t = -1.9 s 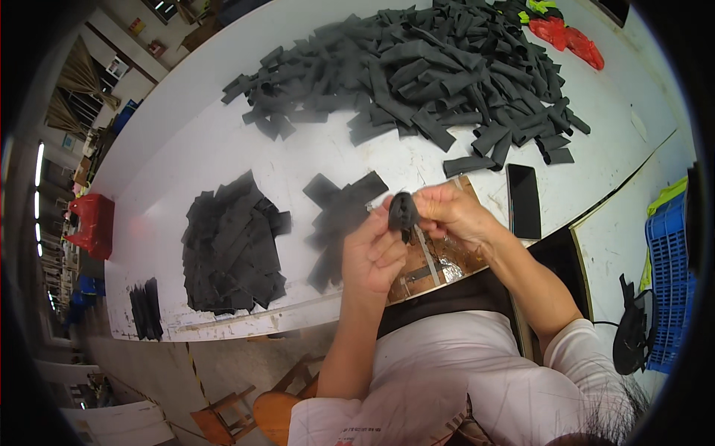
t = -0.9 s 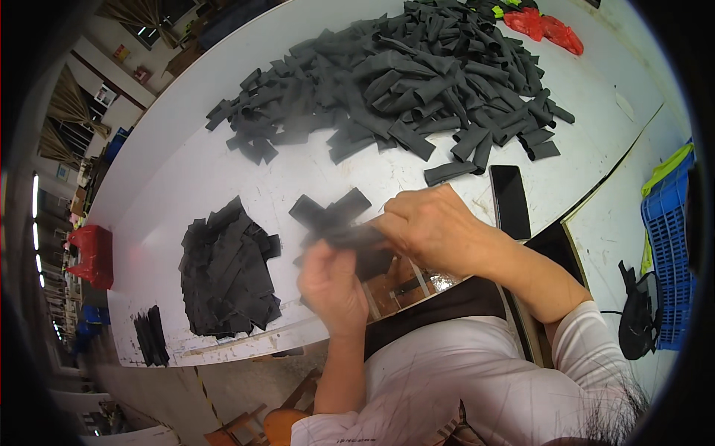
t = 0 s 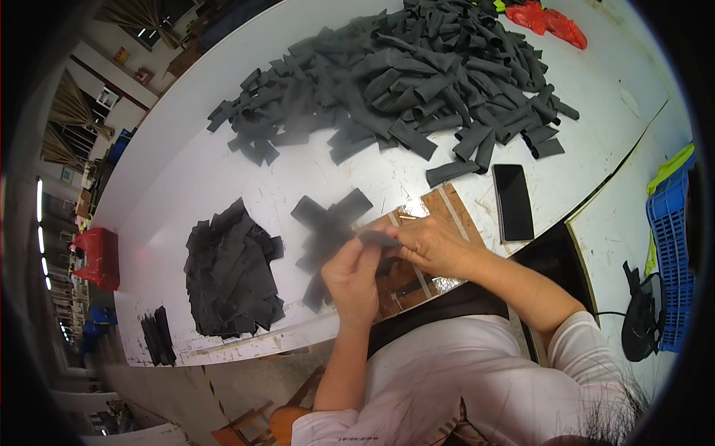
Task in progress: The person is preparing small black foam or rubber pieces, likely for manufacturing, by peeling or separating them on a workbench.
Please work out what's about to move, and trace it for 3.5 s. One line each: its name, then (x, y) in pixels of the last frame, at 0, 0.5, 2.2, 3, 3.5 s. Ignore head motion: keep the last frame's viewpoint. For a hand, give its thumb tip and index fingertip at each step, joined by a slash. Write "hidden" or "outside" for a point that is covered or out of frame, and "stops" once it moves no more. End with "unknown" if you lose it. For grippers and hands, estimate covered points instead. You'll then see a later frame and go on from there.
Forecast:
dark gray fabric sleeve: (379, 240) (386, 242) (351, 41) hidden hidden
dark gray fabric sleeve: (314, 215) (314, 215) (315, 215) (391, 279) (430, 266)
left hand: (376, 244)/(379, 228) (394, 245)/(390, 227) (295, 216)/(275, 213) (354, 276)/(350, 260) (404, 317)/(401, 302)
right hand: (395, 256)/(396, 248) (395, 252)/(391, 244) (359, 82)/(387, 110) (382, 295)/(373, 288) (426, 264)/(419, 272)

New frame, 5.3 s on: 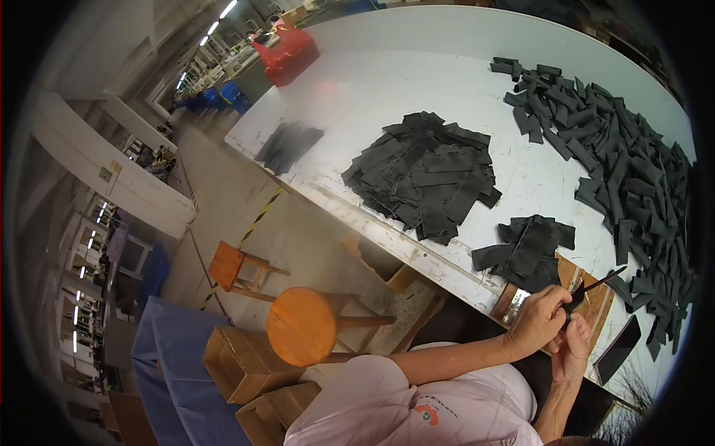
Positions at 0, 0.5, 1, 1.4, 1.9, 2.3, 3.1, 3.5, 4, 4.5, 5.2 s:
dark gray fabric sleeve: (571, 303) (560, 342) (595, 310) (614, 294) (594, 273) (590, 267) (585, 281) (587, 281) (583, 276) (675, 184) hidden
left hand: (559, 311)/(565, 299) (551, 357)/(574, 330) (595, 289)/(594, 285) (622, 257)/(633, 236) (587, 263)/(600, 251) (579, 259)/(598, 249) (590, 278)/(594, 268) (595, 288)/(603, 276) (580, 248)/(585, 252) (535, 205)/(533, 194) (550, 226)/(548, 222)
right hand: (573, 321)/(568, 320) (572, 335)/(568, 339) (608, 302)/(604, 309) (639, 278)/(635, 292) (606, 265)/(598, 285) (602, 261)/(596, 277) (574, 302)/(582, 295) (577, 294)/(577, 291) (575, 295)/(579, 293) (661, 206)/(641, 235) (582, 315)/(571, 326)

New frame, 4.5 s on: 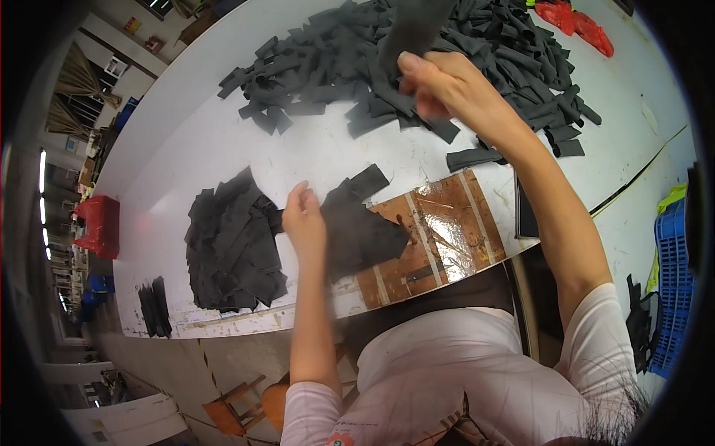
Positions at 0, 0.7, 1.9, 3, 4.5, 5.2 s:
dark gray fabric sleeve: (364, 184) (359, 191) (366, 252) (406, 252) (373, 313) (385, 234)
left hand: (310, 198)/(304, 189) (356, 182)/(351, 181) (345, 242)/(346, 224) (419, 252)/(412, 248) (356, 245)/(364, 202) (358, 228)/(375, 193)
right hand: (408, 77)/(423, 123) (439, 245)/(442, 257) (410, 256)/(394, 246) (435, 246)/(436, 240) (387, 236)/(409, 244) (388, 212)/(405, 219)

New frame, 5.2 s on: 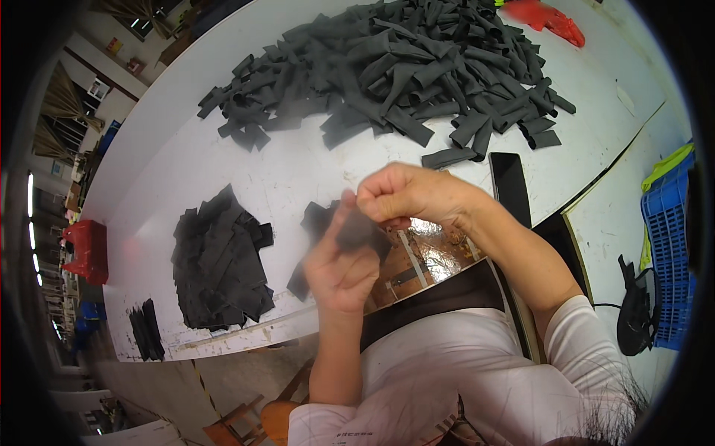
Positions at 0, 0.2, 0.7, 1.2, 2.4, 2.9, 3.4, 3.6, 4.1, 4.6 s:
dark gray fabric sleeve: (357, 229) (372, 224) (347, 225) (381, 221) (366, 224) (380, 226) (366, 230) (367, 239) hidden hidden
dark gray fabric sleeve: (301, 281) (301, 281) (301, 281) (301, 281) (301, 281) (301, 281) (301, 281) (302, 276) (306, 268) (282, 267)
left hand: (338, 231)/(352, 195) (357, 236)/(353, 202) (346, 238)/(342, 236) (367, 239)/(365, 231) (342, 227)/(359, 209) (396, 225)/(393, 215) (326, 227)/(337, 219) (326, 231)/(338, 223) (300, 274)/(283, 266) (276, 283)/(277, 287)
right hand: (364, 211)/(383, 218) (376, 211)/(387, 220) (378, 238)/(390, 217) (387, 234)/(398, 228) (389, 233)/(406, 224) (390, 242)/(391, 233) (387, 244)/(403, 234) (385, 245)/(401, 238) (404, 98)/(417, 108) (381, 304)/(387, 299)

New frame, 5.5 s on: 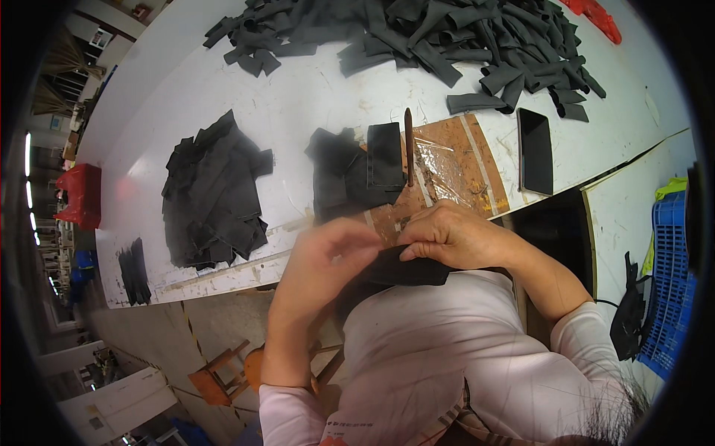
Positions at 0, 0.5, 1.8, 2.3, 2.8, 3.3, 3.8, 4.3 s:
dark gray fabric sleeve: (400, 268) (361, 228) (380, 250) (399, 269) (417, 233) (435, 143) (410, 145) (408, 144)
left hand: (373, 251)/(375, 238) (349, 251)/(342, 244) (369, 266)/(367, 233) (386, 307)/(375, 230) (407, 252)/(396, 214) (350, 145)/(381, 98) (377, 154)/(386, 123) (387, 144)/(371, 109)
right hand: (404, 257)/(413, 251) (378, 256)/(381, 225) (389, 245)/(394, 248) (402, 261)/(403, 260) (425, 215)/(429, 219) (416, 109)/(423, 134) (401, 120)/(413, 144) (403, 132)/(410, 148)

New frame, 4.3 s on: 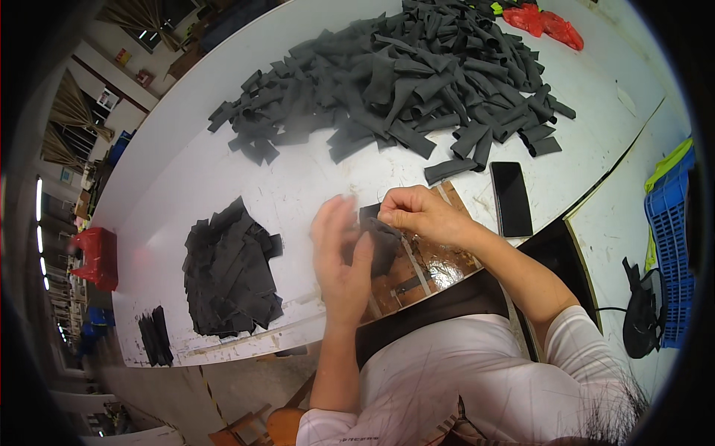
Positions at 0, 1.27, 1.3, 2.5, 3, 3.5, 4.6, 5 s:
dark gray fabric sleeve: (378, 235) (393, 235) (392, 234) (357, 34) hidden hidden hidden hidden
dark gray fabric sleeve: (328, 232) (328, 232) (328, 232) (328, 232) (332, 238) (321, 231) (327, 240) (322, 247)
left hand: (366, 233)/(351, 206) (401, 238)/(404, 232) (399, 238)/(401, 231) (303, 217)/(294, 216) (310, 229)/(302, 227) (300, 232)/(294, 233) (320, 259)/(317, 255) (301, 265)/(304, 259)
right hand: (380, 218)/(389, 229) (397, 245)/(403, 239) (396, 246)/(402, 240) (362, 77)/(390, 105) (396, 269)/(404, 271) (390, 296)/(397, 296) (331, 246)/(334, 244) (336, 252)/(339, 248)

